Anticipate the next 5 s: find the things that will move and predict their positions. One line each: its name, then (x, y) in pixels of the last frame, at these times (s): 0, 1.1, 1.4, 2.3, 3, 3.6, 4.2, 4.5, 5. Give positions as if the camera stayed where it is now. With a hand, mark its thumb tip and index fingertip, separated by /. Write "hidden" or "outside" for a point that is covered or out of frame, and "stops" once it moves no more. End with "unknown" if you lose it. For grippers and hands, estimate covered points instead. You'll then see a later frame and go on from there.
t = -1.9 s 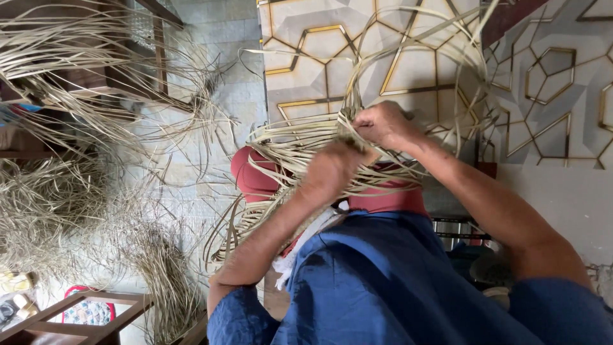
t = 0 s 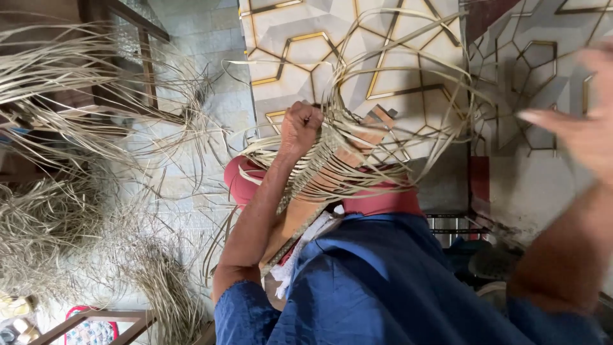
left hand: (322, 115)/(320, 120) (345, 101)/(343, 107) (342, 110)/(342, 114) (366, 85)/(364, 85) (345, 112)/(346, 109) (352, 120)/(350, 115) (340, 129)/(340, 130) (294, 105)/(299, 95) (154, 129)/(146, 143)
right hand: (570, 110)/(582, 88) (343, 117)/(347, 111) (346, 120)/(349, 113) (345, 120)/(352, 119) (349, 117)/(350, 113) (347, 113)/(351, 108) (347, 112)/(351, 113) (348, 112)/(349, 113) (345, 111)/(346, 111)

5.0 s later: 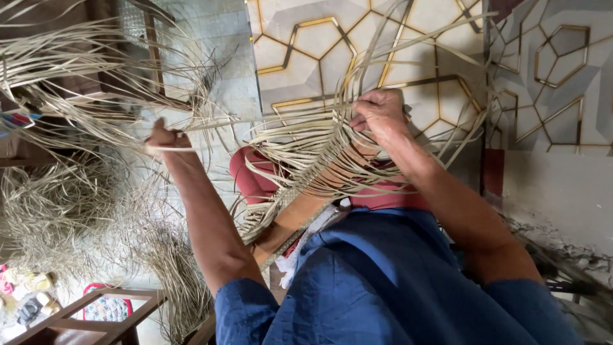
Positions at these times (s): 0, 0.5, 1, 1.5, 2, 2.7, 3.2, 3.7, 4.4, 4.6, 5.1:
left hand: (159, 117)/(152, 130) (287, 119)/(276, 119) (312, 107)/(300, 109) (333, 93)/(323, 108) (339, 111)/(337, 117) (354, 102)/(351, 105) (350, 102)/(344, 108) (353, 108)/(343, 111) (338, 109)/(337, 110) (334, 109)/(338, 106) (334, 106)/(338, 106)
right hand: (353, 102)/(354, 102) (358, 103)/(358, 104) (356, 103)/(356, 103) (355, 101)/(356, 102) (356, 102)/(356, 102) (361, 101)/(365, 102) (356, 121)/(355, 124) (361, 97)/(363, 91) (365, 106)/(360, 108) (353, 102)/(343, 99) (338, 91)/(336, 94)

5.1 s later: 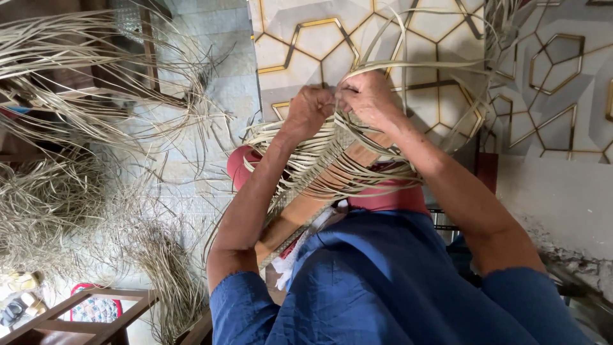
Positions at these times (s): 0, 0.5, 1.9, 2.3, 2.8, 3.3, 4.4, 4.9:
left hand: (333, 108)/(336, 107) (332, 109)/(332, 118) (338, 109)/(340, 109) (335, 107)/(337, 110) (337, 105)/(338, 109) (342, 106)/(335, 114) (345, 112)/(345, 110) (342, 105)/(336, 111)
right hand: (337, 92)/(336, 96) (335, 111)/(340, 117) (350, 103)/(345, 97) (348, 94)/(345, 92) (347, 83)/(348, 91) (358, 117)/(362, 125) (345, 84)/(346, 92) (353, 97)/(359, 103)

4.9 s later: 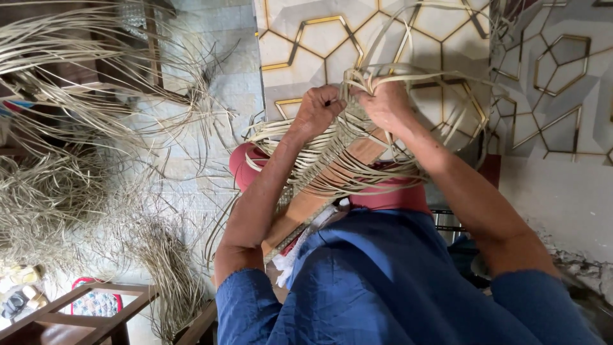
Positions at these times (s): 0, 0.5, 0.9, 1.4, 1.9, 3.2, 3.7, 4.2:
left hand: (345, 103)/(339, 110) (342, 101)/(335, 113) (350, 99)/(336, 112) (353, 104)/(347, 111) (352, 98)/(329, 108) (281, 44)/(242, 33) (350, 104)/(356, 102) (355, 85)/(354, 84)
right hand: (357, 95)/(362, 102) (353, 125)/(361, 125) (366, 99)/(366, 98) (349, 90)/(365, 95) (393, 75)/(450, 79) (373, 111)/(366, 97) (354, 108)/(357, 100) (355, 106)/(357, 100)

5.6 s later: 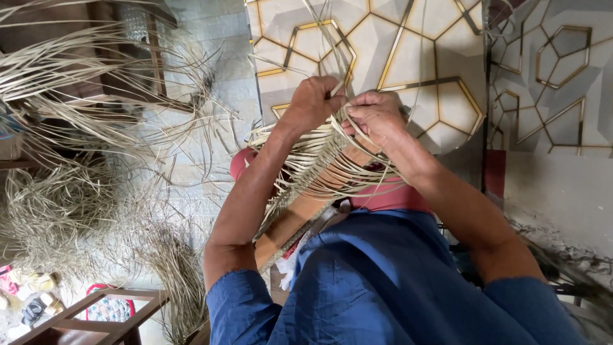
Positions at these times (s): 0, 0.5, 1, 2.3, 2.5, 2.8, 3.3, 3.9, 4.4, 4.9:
left hand: (341, 103)/(337, 104) (342, 99)/(342, 101) (348, 115)/(349, 115) (261, 92)/(235, 83) (344, 102)/(329, 118) (344, 103)/(330, 108) (340, 101)/(330, 108) (344, 104)/(330, 108) (339, 99)/(321, 107) (334, 100)/(321, 105)
right hand: (347, 108)/(350, 103) (349, 105)/(351, 101) (352, 97)/(355, 96) (349, 97)/(351, 97) (350, 97)/(350, 96) (347, 98)/(348, 100) (344, 116)/(346, 112) (347, 75)/(347, 78) (341, 93)/(341, 87) (348, 61)/(343, 83)

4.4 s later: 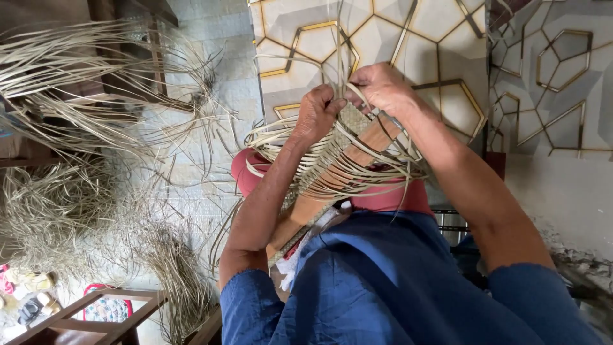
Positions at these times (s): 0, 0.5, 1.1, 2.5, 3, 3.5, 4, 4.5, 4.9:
left hand: (343, 101)/(325, 109) (338, 101)/(325, 106) (335, 104)/(327, 108) (330, 107)/(327, 107) (326, 104)/(321, 109) (331, 105)/(324, 110) (335, 103)/(328, 109) (336, 107)/(321, 109) (335, 102)/(322, 110)
right hand: (345, 95)/(345, 89) (354, 63)/(348, 85) (365, 77)/(360, 72) (340, 95)/(337, 97) (338, 92)/(333, 90) (336, 107)/(342, 106) (341, 116)/(348, 116) (341, 83)/(336, 82) (340, 89)/(342, 85)

